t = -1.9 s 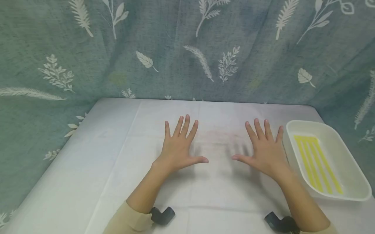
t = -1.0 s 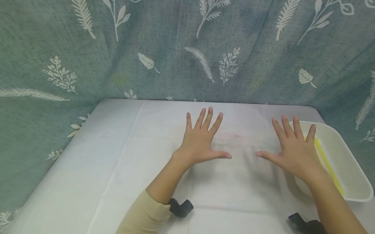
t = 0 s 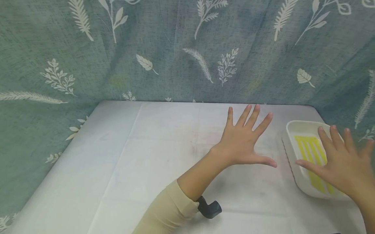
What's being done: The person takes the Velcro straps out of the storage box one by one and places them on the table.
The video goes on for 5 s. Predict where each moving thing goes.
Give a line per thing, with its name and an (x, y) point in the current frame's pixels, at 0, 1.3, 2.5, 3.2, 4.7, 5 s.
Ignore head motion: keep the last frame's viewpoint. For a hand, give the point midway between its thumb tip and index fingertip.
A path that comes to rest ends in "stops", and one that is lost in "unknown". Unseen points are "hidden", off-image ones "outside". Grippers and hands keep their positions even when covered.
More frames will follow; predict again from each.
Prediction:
white plastic storage box: (322, 160) (322, 160) (322, 160) (314, 160) (290, 155) (285, 155)
yellow Velcro strap: (324, 158) (324, 158) (323, 164) (316, 164) (294, 161) (290, 160)
yellow Velcro strap: (318, 158) (318, 158) (316, 164) (309, 164) (287, 161) (283, 160)
yellow Velcro strap: (311, 159) (311, 159) (309, 164) (302, 163) (280, 160) (276, 159)
yellow Velcro strap: (305, 157) (305, 157) (303, 163) (295, 163) (273, 159) (269, 159)
left hand: (265, 139) (292, 151) (289, 158) (281, 158) (259, 155) (255, 155)
right hand: (300, 143) (332, 158) (337, 166) (332, 166) (306, 162) (301, 161)

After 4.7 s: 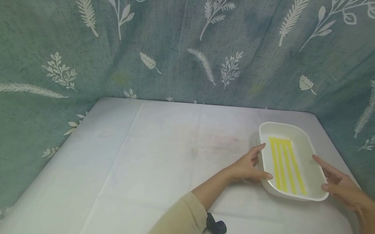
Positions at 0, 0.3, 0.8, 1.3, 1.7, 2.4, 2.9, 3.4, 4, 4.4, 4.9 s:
white plastic storage box: (292, 161) (287, 160) (278, 159) (269, 158) (264, 158) (252, 157) (244, 156) (236, 157) (226, 157) (220, 156) (221, 156)
yellow Velcro strap: (296, 166) (292, 165) (284, 165) (275, 164) (270, 164) (261, 163) (254, 162) (246, 162) (237, 162) (232, 161) (233, 161)
yellow Velcro strap: (289, 166) (285, 165) (276, 164) (268, 164) (263, 163) (254, 163) (246, 162) (238, 162) (230, 162) (225, 161) (225, 160)
yellow Velcro strap: (282, 164) (278, 164) (269, 163) (260, 162) (256, 162) (246, 161) (239, 161) (231, 161) (223, 161) (218, 160) (218, 160)
yellow Velcro strap: (275, 164) (271, 163) (263, 162) (255, 162) (250, 161) (241, 161) (234, 160) (226, 161) (218, 160) (212, 159) (213, 159)
left hand: (260, 159) (255, 159) (246, 158) (237, 158) (232, 158) (221, 157) (213, 158) (204, 159) (195, 159) (190, 157) (190, 157)
right hand: (306, 168) (301, 167) (292, 165) (282, 164) (276, 165) (265, 163) (258, 163) (249, 164) (240, 164) (235, 163) (234, 159)

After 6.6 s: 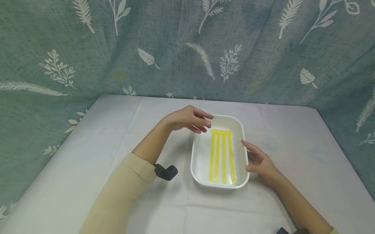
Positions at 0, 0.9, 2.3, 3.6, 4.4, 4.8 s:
yellow Velcro strap: (231, 157) (231, 157) (235, 151) (236, 132) (226, 123) (214, 120)
left hand: (205, 122) (224, 133) (226, 133) (231, 111) (224, 106) (212, 102)

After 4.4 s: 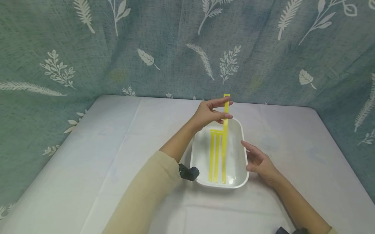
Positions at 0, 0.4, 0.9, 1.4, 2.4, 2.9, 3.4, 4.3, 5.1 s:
yellow Velcro strap: (226, 124) (214, 120) (196, 122) (180, 134) (179, 147) (181, 148) (181, 149) (181, 140) (181, 140)
left hand: (224, 107) (212, 103) (193, 104) (176, 115) (175, 134) (176, 136) (174, 137) (176, 132) (194, 117)

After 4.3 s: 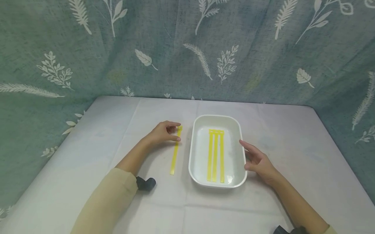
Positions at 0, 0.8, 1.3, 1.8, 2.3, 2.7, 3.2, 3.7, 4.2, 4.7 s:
yellow Velcro strap: (222, 156) (222, 156) (222, 156) (222, 156) (223, 156) (228, 157) (229, 158) (234, 147) (231, 138) (227, 133)
yellow Velcro strap: (210, 155) (210, 155) (210, 155) (210, 155) (214, 156) (218, 156) stops
left hand: (174, 132) (192, 117) (213, 119) (214, 135) (217, 137) (222, 139) (223, 140) (227, 129) (226, 117) (227, 115)

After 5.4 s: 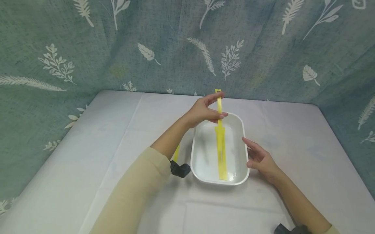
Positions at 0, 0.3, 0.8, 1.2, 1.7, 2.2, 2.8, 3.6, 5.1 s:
yellow Velcro strap: (220, 120) (213, 117) (196, 119) (183, 125) (171, 134) (170, 142) (168, 143) stops
left hand: (217, 105) (209, 102) (190, 103) (179, 110) (167, 118) (168, 129) (168, 132) (165, 135) (189, 113)

